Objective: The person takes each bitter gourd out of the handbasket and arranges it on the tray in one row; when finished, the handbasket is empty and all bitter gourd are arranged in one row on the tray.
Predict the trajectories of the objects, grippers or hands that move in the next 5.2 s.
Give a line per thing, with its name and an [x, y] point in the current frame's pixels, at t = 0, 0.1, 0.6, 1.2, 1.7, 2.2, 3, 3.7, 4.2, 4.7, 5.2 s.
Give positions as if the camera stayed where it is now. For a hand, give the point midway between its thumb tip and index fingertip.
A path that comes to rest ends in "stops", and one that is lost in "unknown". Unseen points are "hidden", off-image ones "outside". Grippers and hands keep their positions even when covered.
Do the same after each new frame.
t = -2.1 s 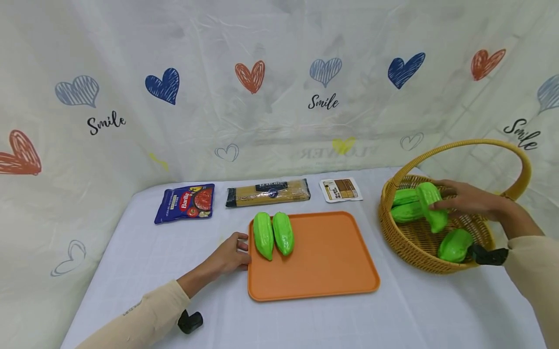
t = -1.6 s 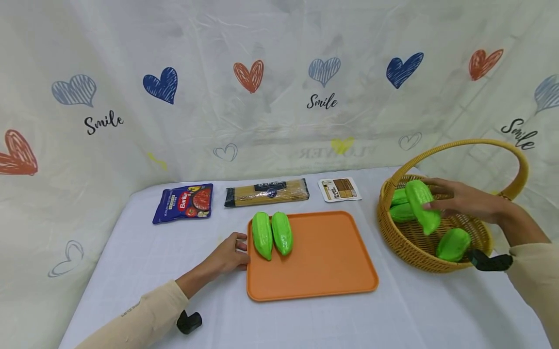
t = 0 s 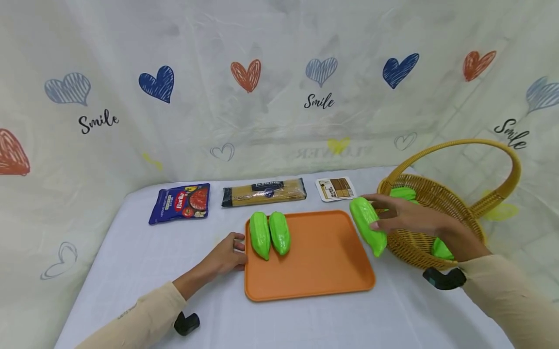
green bitter gourd: [368, 225] [364, 224] [343, 224] [324, 226] [312, 227] [303, 229] [294, 230] stops
right hand: [374, 213] [370, 212] [349, 210] [330, 214] [318, 215] [308, 217] [299, 217] [300, 216] [312, 213] [339, 209] [375, 216]

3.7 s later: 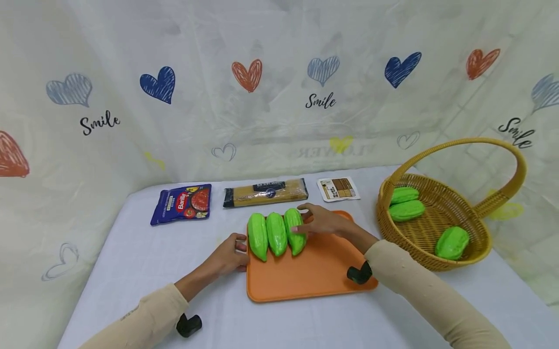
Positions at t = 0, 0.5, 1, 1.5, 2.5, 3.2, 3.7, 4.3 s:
right hand: [302, 217] [314, 213] [341, 210] [378, 216] [421, 197] [423, 203] [419, 205] [417, 207]

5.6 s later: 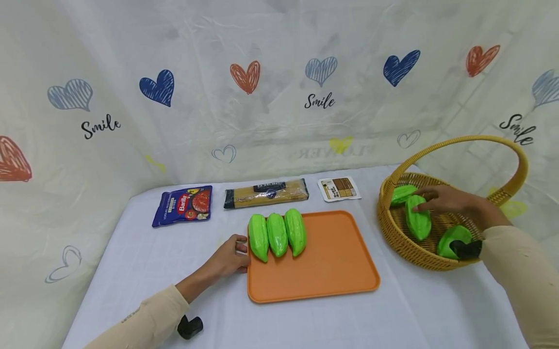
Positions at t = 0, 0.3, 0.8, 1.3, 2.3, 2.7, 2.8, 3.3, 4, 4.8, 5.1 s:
green bitter gourd: [418, 217] [419, 215] [422, 215] [423, 216] [408, 228] [390, 231] [384, 231] [362, 228] [342, 231] [326, 232] [320, 232]
right hand: [422, 202] [423, 198] [426, 196] [426, 196] [407, 208] [390, 212] [385, 212] [363, 210] [344, 213] [327, 214] [322, 216]

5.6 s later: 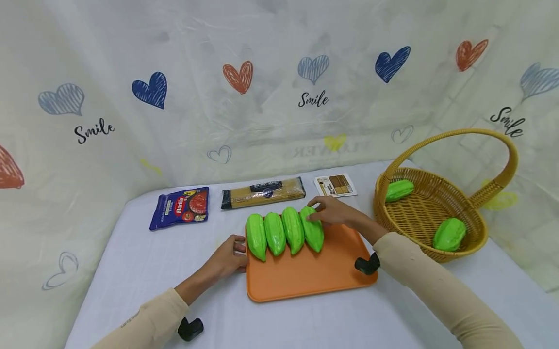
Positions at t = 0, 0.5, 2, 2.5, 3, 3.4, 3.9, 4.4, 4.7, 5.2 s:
right hand: [314, 212] [313, 211] [359, 209] [403, 208] [415, 189] [413, 176] [413, 173] [409, 178] [404, 184] [401, 187]

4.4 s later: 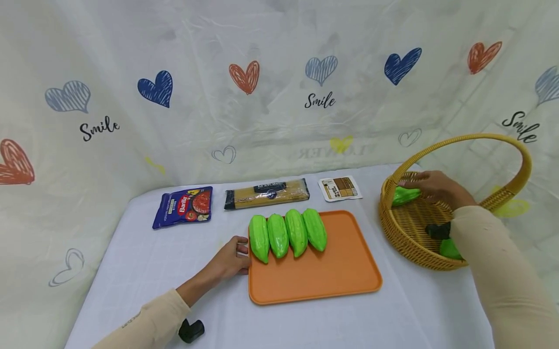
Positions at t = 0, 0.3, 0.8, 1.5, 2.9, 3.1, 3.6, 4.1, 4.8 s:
green bitter gourd: [405, 196] [404, 198] [403, 198] [404, 203] [411, 204] [413, 203] [418, 202] [421, 211] [422, 231]
right hand: [416, 182] [411, 188] [408, 190] [407, 191] [414, 189] [416, 188] [420, 185] [422, 191] [418, 207]

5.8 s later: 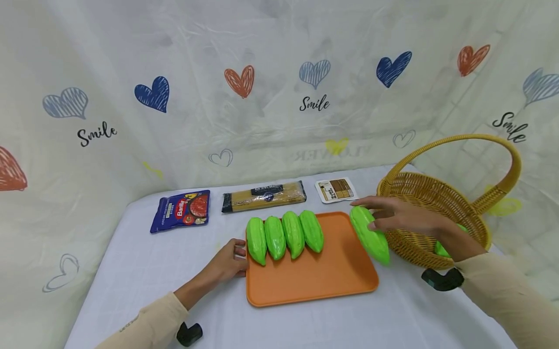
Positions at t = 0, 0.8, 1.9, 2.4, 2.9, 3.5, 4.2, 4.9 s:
green bitter gourd: [369, 235] [344, 233] [330, 231] stops
right hand: [368, 216] [342, 216] [330, 215] [329, 216] [332, 214] [349, 211] [386, 219] [430, 211]

